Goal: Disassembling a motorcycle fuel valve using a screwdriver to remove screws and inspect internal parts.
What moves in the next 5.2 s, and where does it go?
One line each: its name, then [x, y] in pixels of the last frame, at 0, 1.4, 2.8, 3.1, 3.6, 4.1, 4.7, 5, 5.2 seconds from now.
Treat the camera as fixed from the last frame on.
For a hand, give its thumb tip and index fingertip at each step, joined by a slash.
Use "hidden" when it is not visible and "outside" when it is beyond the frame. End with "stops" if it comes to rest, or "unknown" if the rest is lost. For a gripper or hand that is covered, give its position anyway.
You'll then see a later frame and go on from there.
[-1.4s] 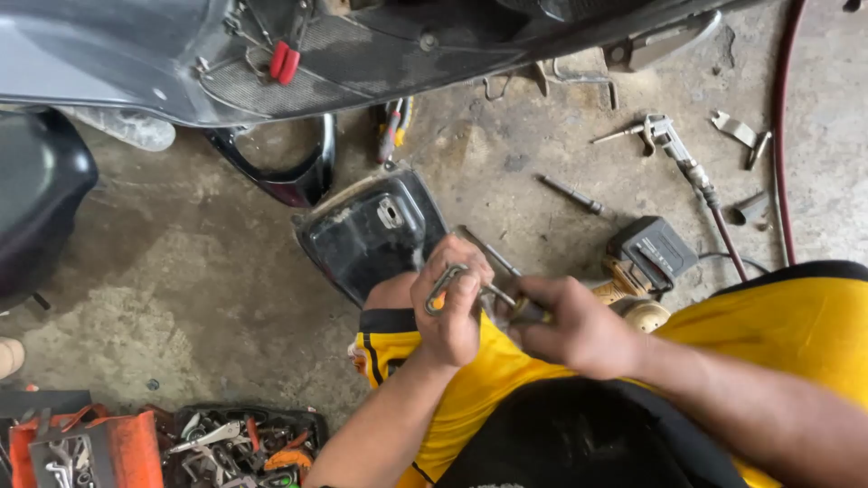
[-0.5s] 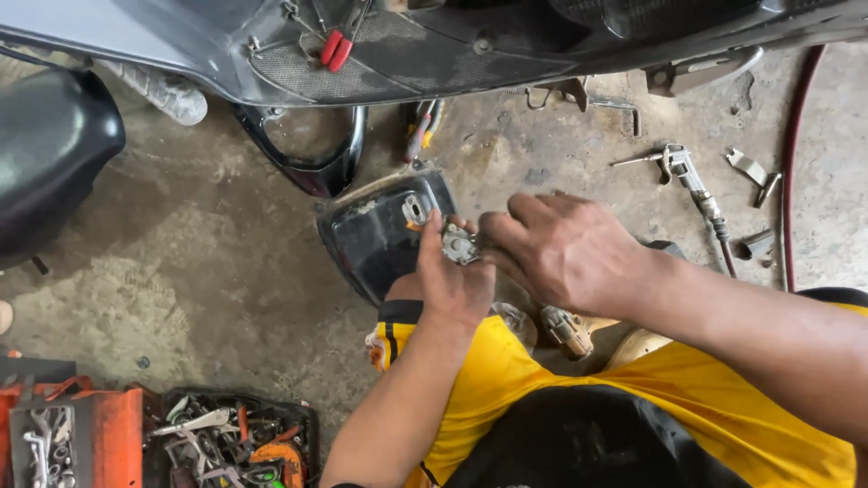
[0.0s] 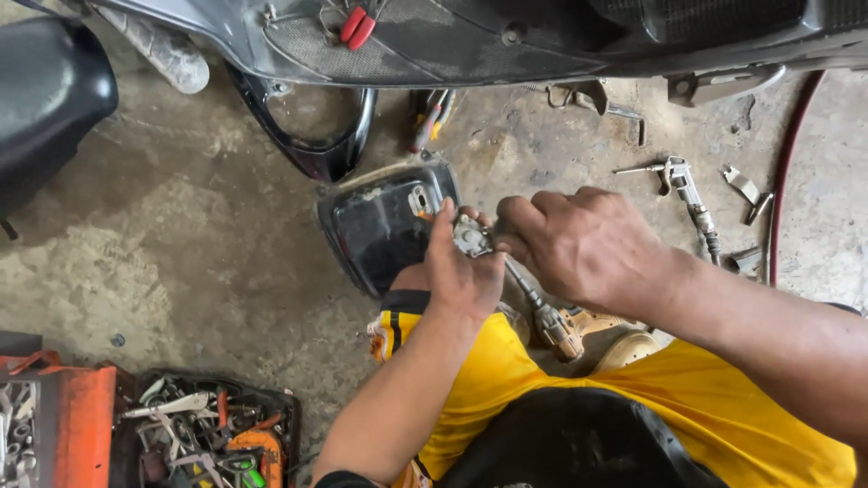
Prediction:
stubby yellow and black screwdriver: hidden [541, 284] [567, 177] hidden hidden hidden hidden hidden [618, 153]
metal fuel valve body with orange tube: [467, 236] [493, 242] [508, 171] [511, 172] [518, 174] [525, 177] [532, 179] [520, 174] [521, 174]
pentagonal metal valve cover: [472, 239] hidden [514, 175] [515, 175] [522, 178] [529, 181] [536, 184] [524, 179] [527, 179]
left hand: [441, 194]/[467, 214] [503, 228]/[516, 243] [478, 137]/[514, 153] [484, 139]/[515, 142] [473, 126]/[504, 104] unknown
right hand: [501, 250]/[517, 227] [531, 304]/[525, 268] [558, 238]/[566, 140] [565, 199]/[570, 157] [568, 177]/[560, 123] [550, 219]/[541, 154] [621, 213]/[575, 182] [586, 236]/[559, 176] [593, 184]/[614, 132]

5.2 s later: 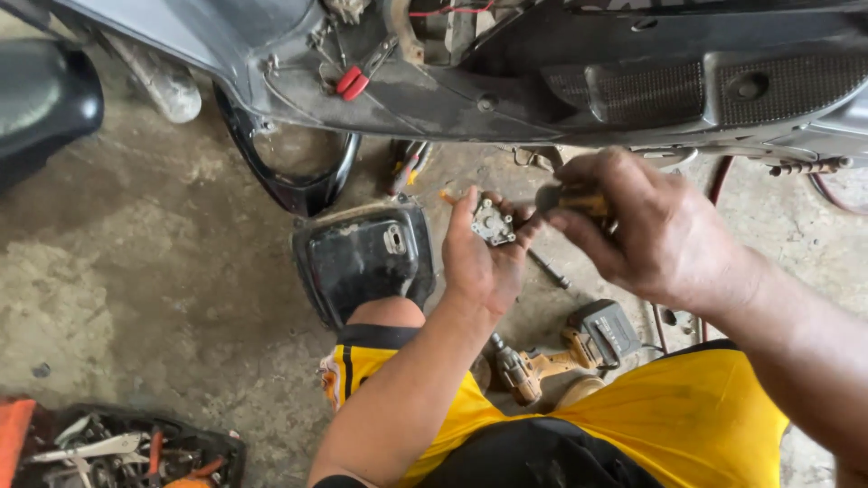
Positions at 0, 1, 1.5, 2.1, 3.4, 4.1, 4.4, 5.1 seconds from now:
stubby yellow and black screwdriver: [567, 202] [531, 197] [555, 215] [546, 228] [586, 214] [561, 214] [558, 211] [557, 240]
left hand: [473, 193]/[485, 194] [469, 185]/[487, 193] [488, 186]/[508, 197] [468, 191]/[503, 197] [463, 183]/[495, 186] [466, 180]/[500, 191] stops
right hand: [548, 226]/[564, 185] [539, 228]/[523, 171] [548, 233]/[550, 201] [550, 241]/[561, 207] [589, 230]/[596, 196] [564, 232]/[566, 195] [551, 247]/[562, 180] [559, 264]/[566, 223]

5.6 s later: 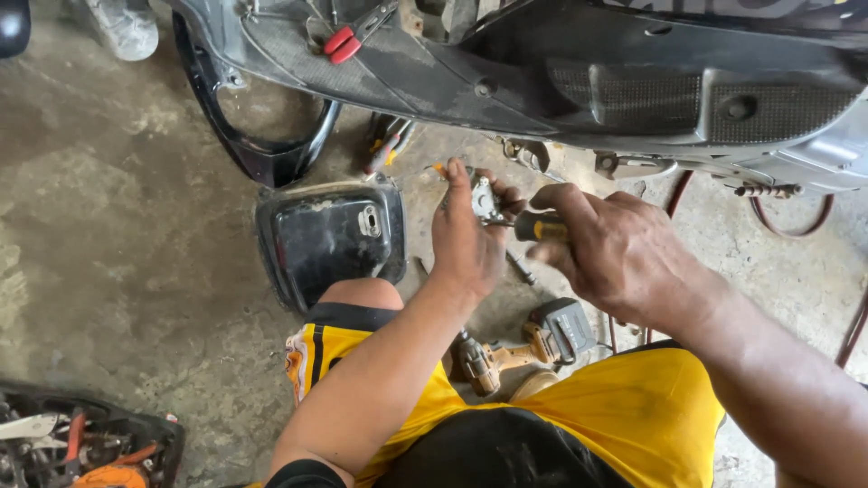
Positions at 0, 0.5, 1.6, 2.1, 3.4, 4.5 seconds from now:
stubby yellow and black screwdriver: [537, 226] [528, 223] [494, 298] stops
metal fuel valve body with orange tube: [481, 197] [472, 200] [438, 185] [431, 183] [460, 198] [455, 184]
pentagonal metal valve cover: [484, 201] [475, 203] hidden hidden [463, 204] [462, 190]
left hand: [449, 164]/[485, 176] [438, 162]/[478, 178] [412, 164]/[444, 163] [398, 156]/[435, 161] [449, 167]/[461, 172] [444, 160]/[451, 158]
right hand: [534, 261]/[540, 210] [519, 249]/[522, 200] [449, 207]/[464, 200] [442, 214]/[454, 202] [476, 200]/[488, 196] [479, 190]/[484, 181]

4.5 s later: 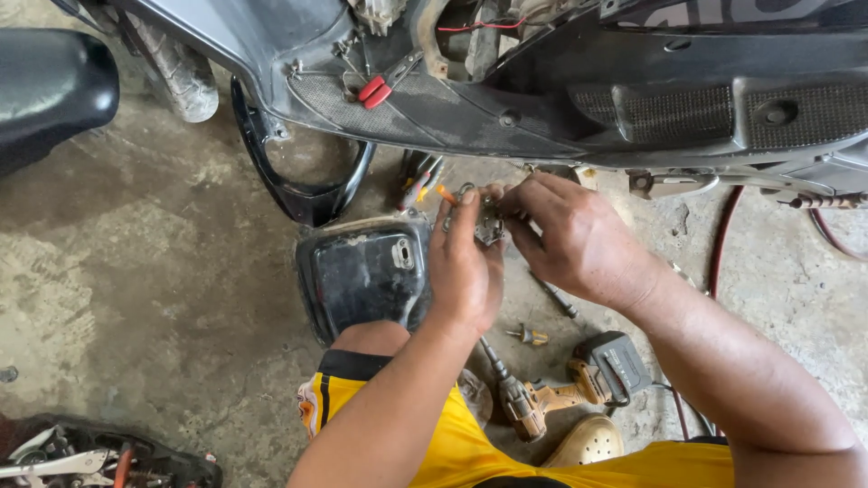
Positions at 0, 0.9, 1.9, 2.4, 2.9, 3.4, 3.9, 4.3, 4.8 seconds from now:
metal fuel valve body with orange tube: [481, 216] [482, 212] [494, 203] [491, 202] [494, 208] [494, 202] [501, 207] [528, 218] [534, 210]
pentagonal metal valve cover: [488, 221] [488, 216] [501, 207] [496, 205] [500, 212] [499, 206] [508, 211] [535, 224] [548, 225]
left hand: [469, 193]/[476, 191] [465, 187]/[476, 187] [470, 176]/[493, 177] [465, 177]/[488, 177] [467, 182]/[491, 179] [467, 176]/[494, 174] [475, 177]/[507, 185] [502, 176]/[544, 197] [568, 246]/[561, 214]
right hand: [505, 219]/[510, 211] [504, 219]/[511, 208] [509, 222]/[512, 212] [508, 223]/[515, 214] [508, 220]/[518, 214] [516, 229]/[516, 207] [511, 234]/[521, 241] [559, 201]/[561, 198] [561, 206]/[568, 200]

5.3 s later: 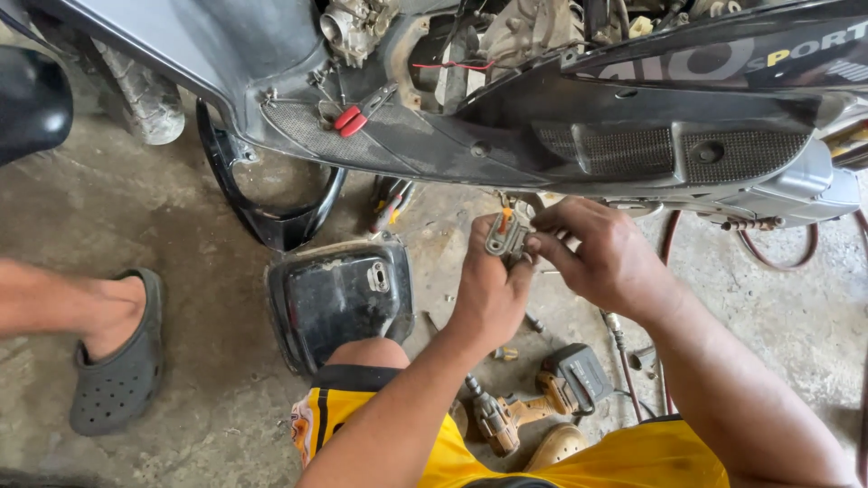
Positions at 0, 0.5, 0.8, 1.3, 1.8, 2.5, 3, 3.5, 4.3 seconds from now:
metal fuel valve body with orange tube: [507, 236] [504, 235] [505, 236] [498, 232] [444, 212] [496, 224] stops
left hand: [522, 259]/[509, 227] [521, 259]/[508, 226] [520, 258]/[505, 226] [524, 252]/[508, 226] [488, 234]/[471, 215] [509, 255]/[493, 213] [521, 259]/[497, 220] [516, 254]/[496, 217] [519, 249]/[499, 219]
right hand: [529, 241]/[535, 230] [534, 241]/[538, 228] [531, 242]/[535, 229] [526, 230]/[530, 234] [491, 284]/[493, 281] [507, 251]/[512, 247] [512, 254]/[522, 243] [514, 245]/[523, 243] [509, 250]/[520, 248]

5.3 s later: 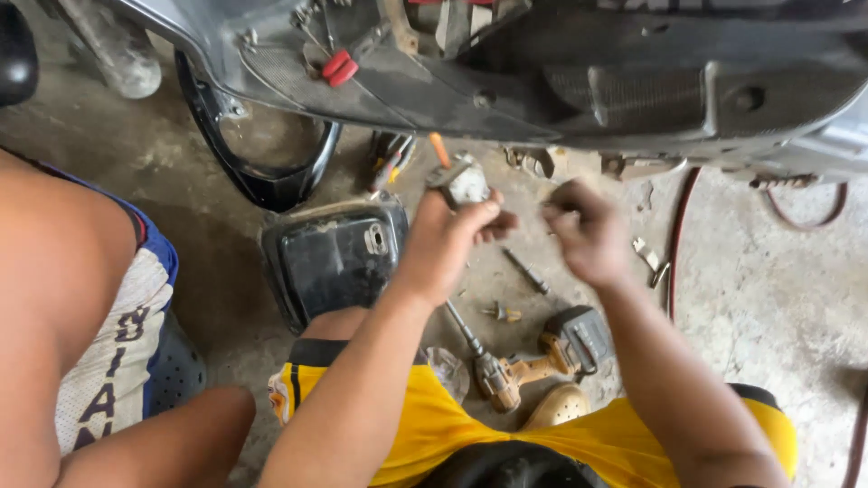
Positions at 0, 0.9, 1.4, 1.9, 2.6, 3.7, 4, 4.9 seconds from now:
metal fuel valve body with orange tube: [454, 179] [494, 199] [480, 201] [473, 210] [513, 222] [514, 227] [511, 229] [506, 231]
pentagonal metal valve cover: [469, 186] [513, 205] [512, 185] [532, 186] [602, 193] [594, 195] [590, 199] [582, 197]
left hand: [505, 198]/[506, 197] [462, 186]/[526, 171] [437, 177]/[500, 174] [426, 186]/[493, 177] [478, 193]/[539, 200] [497, 204]/[539, 209] [495, 207]/[530, 208] [484, 197]/[530, 212]
right hand: [538, 211]/[544, 212] [498, 237]/[509, 164] [516, 230]/[499, 169] [542, 218]/[524, 162] [633, 212]/[584, 170] [623, 209]/[576, 194] [612, 206]/[579, 179] [603, 198]/[585, 187]

